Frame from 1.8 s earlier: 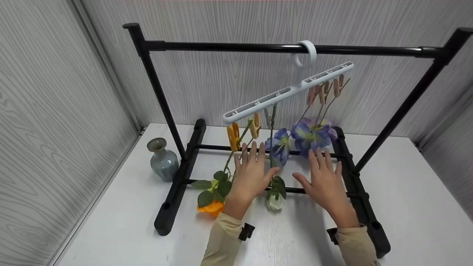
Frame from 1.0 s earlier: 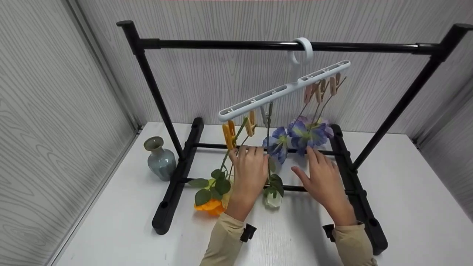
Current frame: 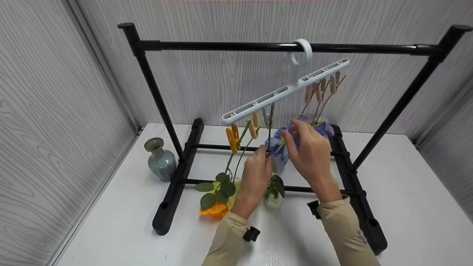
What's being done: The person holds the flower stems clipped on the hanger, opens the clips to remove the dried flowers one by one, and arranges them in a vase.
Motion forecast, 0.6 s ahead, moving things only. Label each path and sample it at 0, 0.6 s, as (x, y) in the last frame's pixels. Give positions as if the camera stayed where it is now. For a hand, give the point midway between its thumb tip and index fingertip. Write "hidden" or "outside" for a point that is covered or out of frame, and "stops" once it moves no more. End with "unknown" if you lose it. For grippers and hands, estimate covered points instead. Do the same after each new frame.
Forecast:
right hand: (283, 124) (265, 109)

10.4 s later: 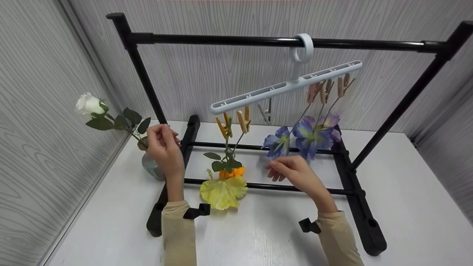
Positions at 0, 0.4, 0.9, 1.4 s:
left hand: (166, 123) (219, 132) (230, 136) (219, 127)

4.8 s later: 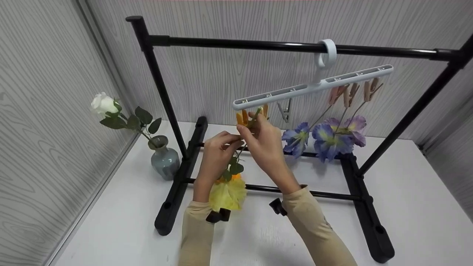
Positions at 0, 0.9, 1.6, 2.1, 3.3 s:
orange rose with leafy stem: (234, 163) (234, 162) (233, 157) (223, 150) (209, 134)
orange clip: (243, 120) (241, 116) (240, 119) (240, 129) (250, 133)
left hand: (241, 138) (243, 138) (239, 140) (237, 139) (227, 131)
right hand: (238, 117) (238, 113) (240, 114) (245, 115) (250, 120)

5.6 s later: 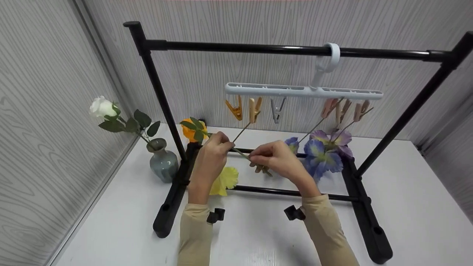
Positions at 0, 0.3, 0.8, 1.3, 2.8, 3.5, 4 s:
orange rose with leafy stem: (218, 141) (218, 139) (210, 139) (212, 138) (214, 123) (206, 130) (205, 131)
left hand: (227, 141) (230, 143) (231, 143) (229, 143) (217, 128) (201, 126) (200, 127)
right hand: (246, 155) (248, 161) (258, 159) (259, 167) stops

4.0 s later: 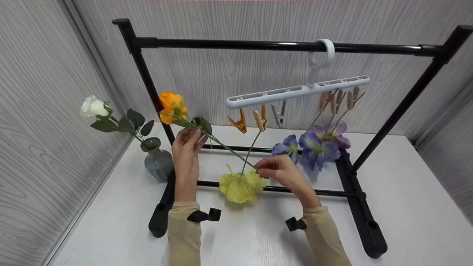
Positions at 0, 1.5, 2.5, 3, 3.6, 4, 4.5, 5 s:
orange rose with leafy stem: (200, 129) (176, 124) (128, 128) (107, 135) (91, 138) (83, 140) (76, 145) (110, 129)
left hand: (194, 126) (183, 122) (142, 124) (120, 130) (109, 131) (106, 132) (101, 135) (126, 127)
right hand: (253, 167) (251, 167) (247, 171) (246, 172) stops

